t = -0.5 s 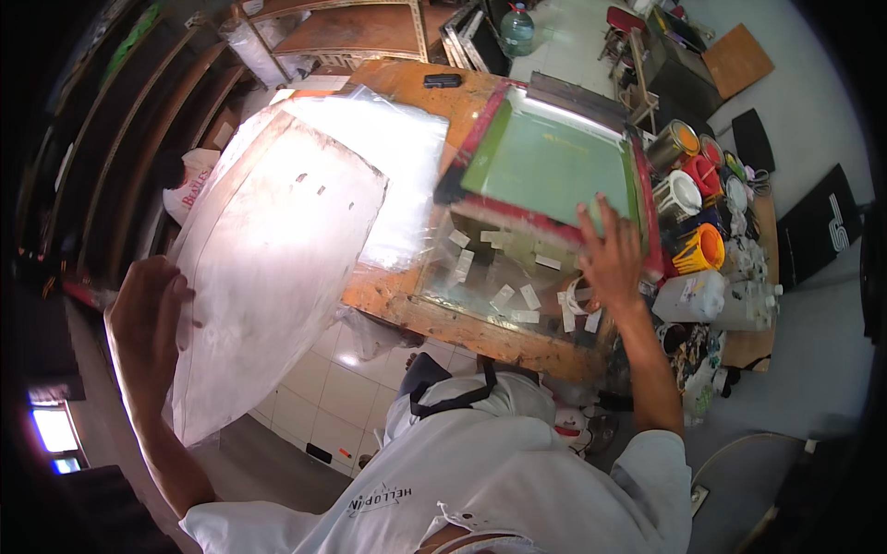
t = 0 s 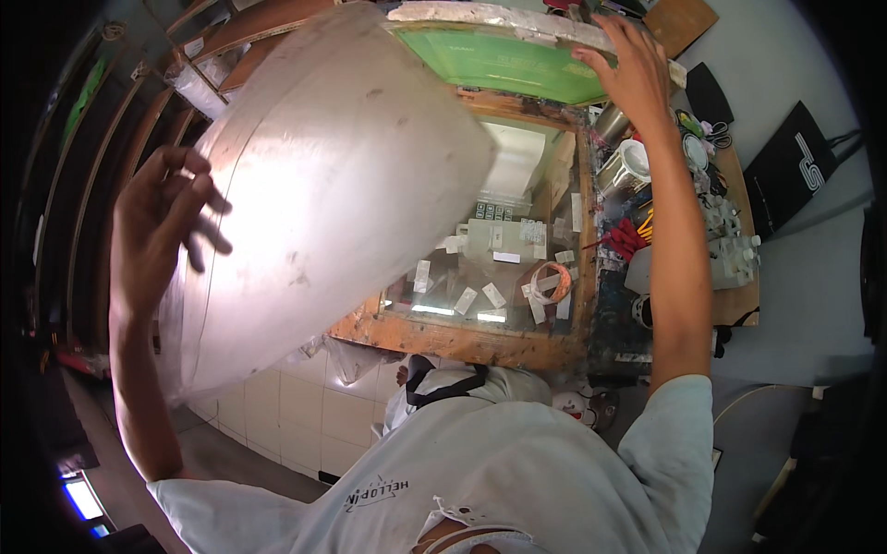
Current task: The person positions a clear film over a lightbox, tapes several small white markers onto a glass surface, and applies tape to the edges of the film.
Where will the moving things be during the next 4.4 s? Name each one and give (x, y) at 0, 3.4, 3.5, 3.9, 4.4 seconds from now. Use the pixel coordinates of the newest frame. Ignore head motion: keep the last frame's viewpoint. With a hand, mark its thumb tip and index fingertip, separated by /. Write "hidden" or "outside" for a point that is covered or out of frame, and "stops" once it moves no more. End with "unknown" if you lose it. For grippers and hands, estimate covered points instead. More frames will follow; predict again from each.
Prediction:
frosted translucent plastic sheet: (330, 201) (471, 211) (469, 206) (474, 211) (472, 197)
left hand: (206, 177)/(209, 170) (396, 163)/(382, 158) (393, 161)/(380, 153) (480, 259)/(485, 257) (465, 230)/(488, 238)

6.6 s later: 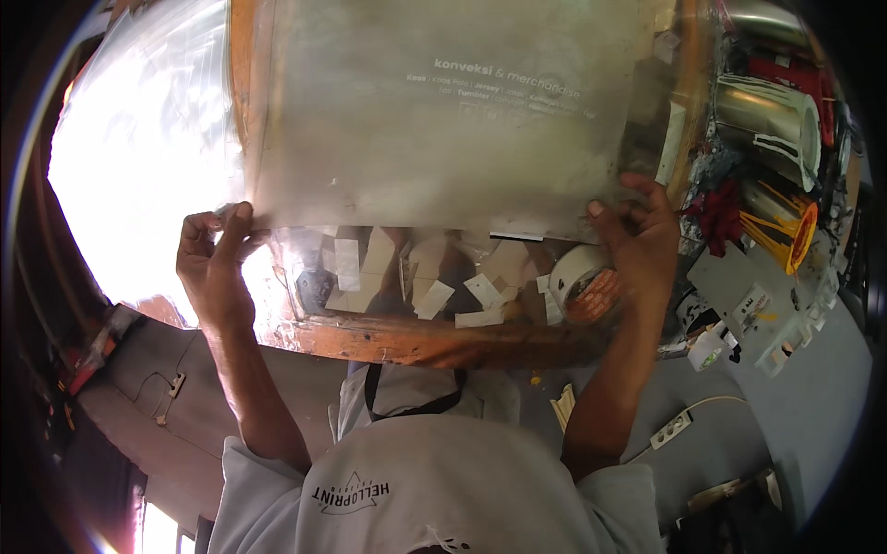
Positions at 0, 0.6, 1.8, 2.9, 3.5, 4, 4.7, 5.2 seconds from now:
frosted translucent plastic sheet: (446, 86) (456, 70) (465, 83) (472, 79) (476, 75) (476, 75) (478, 76) (469, 70)
left hand: (240, 205)/(230, 214) (261, 143)/(247, 124) (275, 150)/(233, 110) (267, 146)/(219, 113) (268, 151)/(221, 116) (269, 148)/(220, 115) (277, 147)/(224, 111) (282, 147)/(225, 113)
right hand: (595, 207)/(619, 182) (598, 208)/(625, 196) (596, 216)/(609, 212) (598, 224)/(604, 212) (601, 225)/(606, 215) (598, 228)/(605, 218) (616, 230)/(617, 215) (480, 20)/outside

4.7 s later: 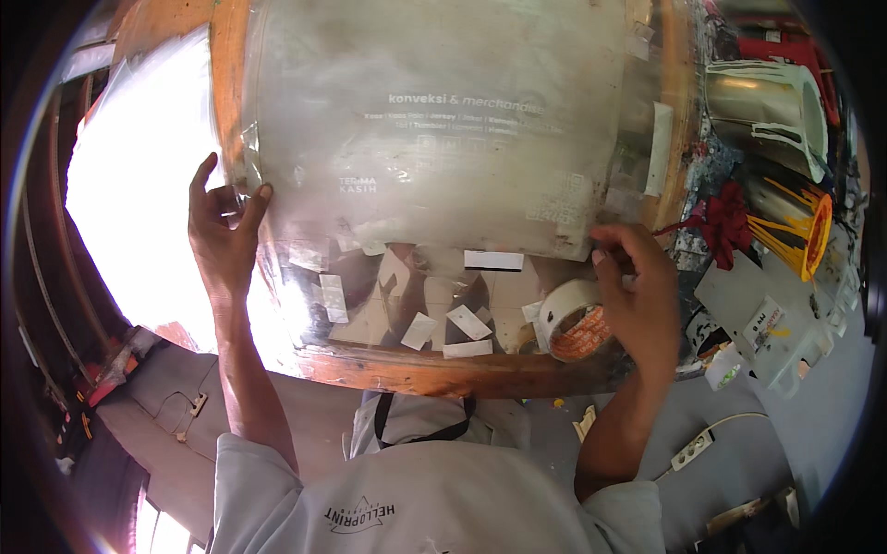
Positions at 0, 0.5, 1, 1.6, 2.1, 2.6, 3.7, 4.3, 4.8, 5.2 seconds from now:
frosted translucent plastic sheet: (438, 105) (432, 99) (411, 99) (408, 98) (408, 95) (410, 92) (426, 88) (412, 92) (415, 99) (423, 96)
left hand: (265, 189)/(216, 157) (269, 188)/(217, 159) (233, 204)/(205, 182) (272, 174)/(195, 152) (324, 172)/(266, 133) (298, 195)/(241, 164) outside (305, 161)/(261, 95) (310, 280)/(312, 233) (404, 284)/(390, 221)
right hand: (604, 250)/(604, 234) (432, 46)/(438, 7) (430, 44)/(433, 2) (432, 46)/(434, 4) (431, 46)/(432, 2) (433, 46)/(433, 2) (427, 49)/(423, 9) (431, 36)/(422, 2) (446, 26)/(452, 4) outside/(474, 0)

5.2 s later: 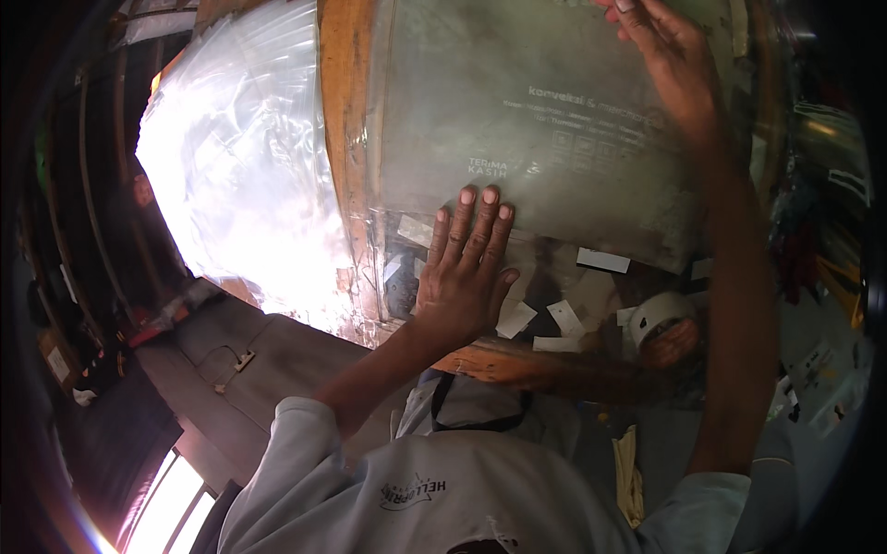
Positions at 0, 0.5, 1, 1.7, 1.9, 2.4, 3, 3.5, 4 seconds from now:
frosted translucent plastic sheet: (549, 91) (546, 94) (557, 107) (558, 119) (558, 123) (560, 134) (560, 125) (567, 130) (566, 136)
left hand: (506, 270)/(507, 207) (510, 282)/(502, 228) (544, 272)/(564, 226) (578, 267)/(593, 229) (569, 285)/(583, 254) (558, 275)/(578, 241) (465, 224)/(455, 183) (487, 211)/(462, 164) (569, 225)/(553, 161)
right hand: (612, 2)/(605, 9) (677, 108)/(680, 70) (684, 258)/(699, 246) (679, 261)/(699, 254) (680, 255)/(698, 251) (680, 252)/(699, 249) (687, 257)/(704, 241) (632, 238)/(632, 207) (635, 236)/(629, 215)

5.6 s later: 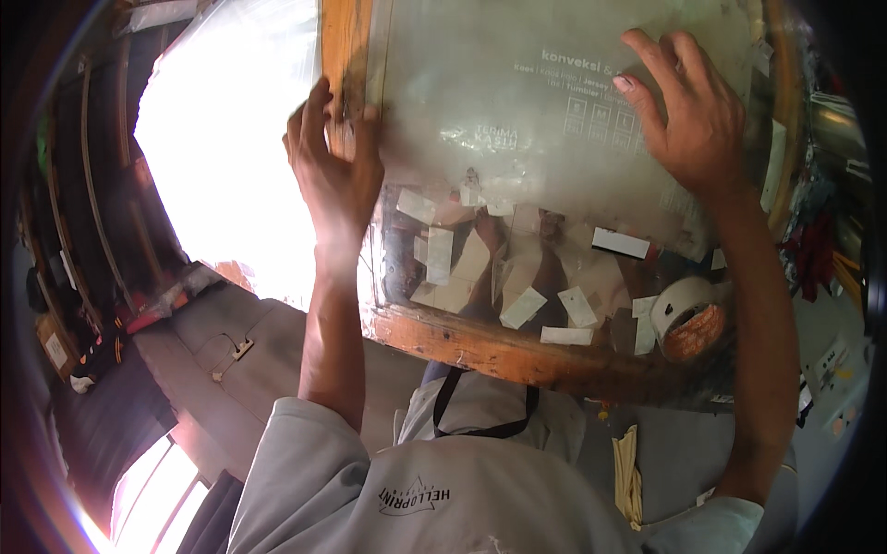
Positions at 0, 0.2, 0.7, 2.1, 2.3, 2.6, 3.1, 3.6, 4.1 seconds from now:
frosted translucent plastic sheet: (565, 66) (560, 58) (584, 50) (570, 58) (563, 59) (565, 61) (561, 58) (549, 61) (557, 76)
left hand: (373, 112)/(326, 84) outside outside outside outside outside (354, 38)/(355, 43) (307, 25)/(321, 17) (336, 29)/(342, 25)

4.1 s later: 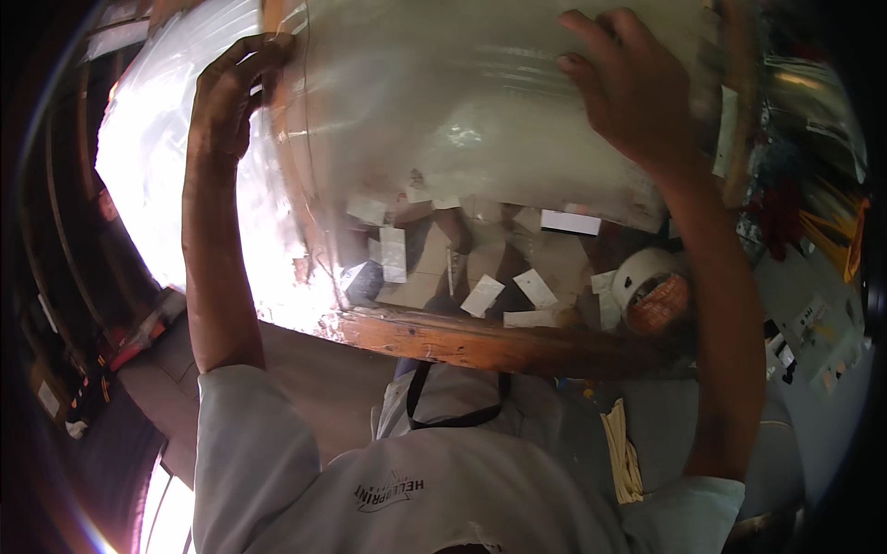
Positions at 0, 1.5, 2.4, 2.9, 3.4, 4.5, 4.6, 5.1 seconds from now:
frosted translucent plastic sheet: (492, 66) (500, 39) (500, 42) (501, 42) (500, 42) stops
left hand: (277, 44)/(283, 39) outside outside outside outside (355, 16)/outside outside outside

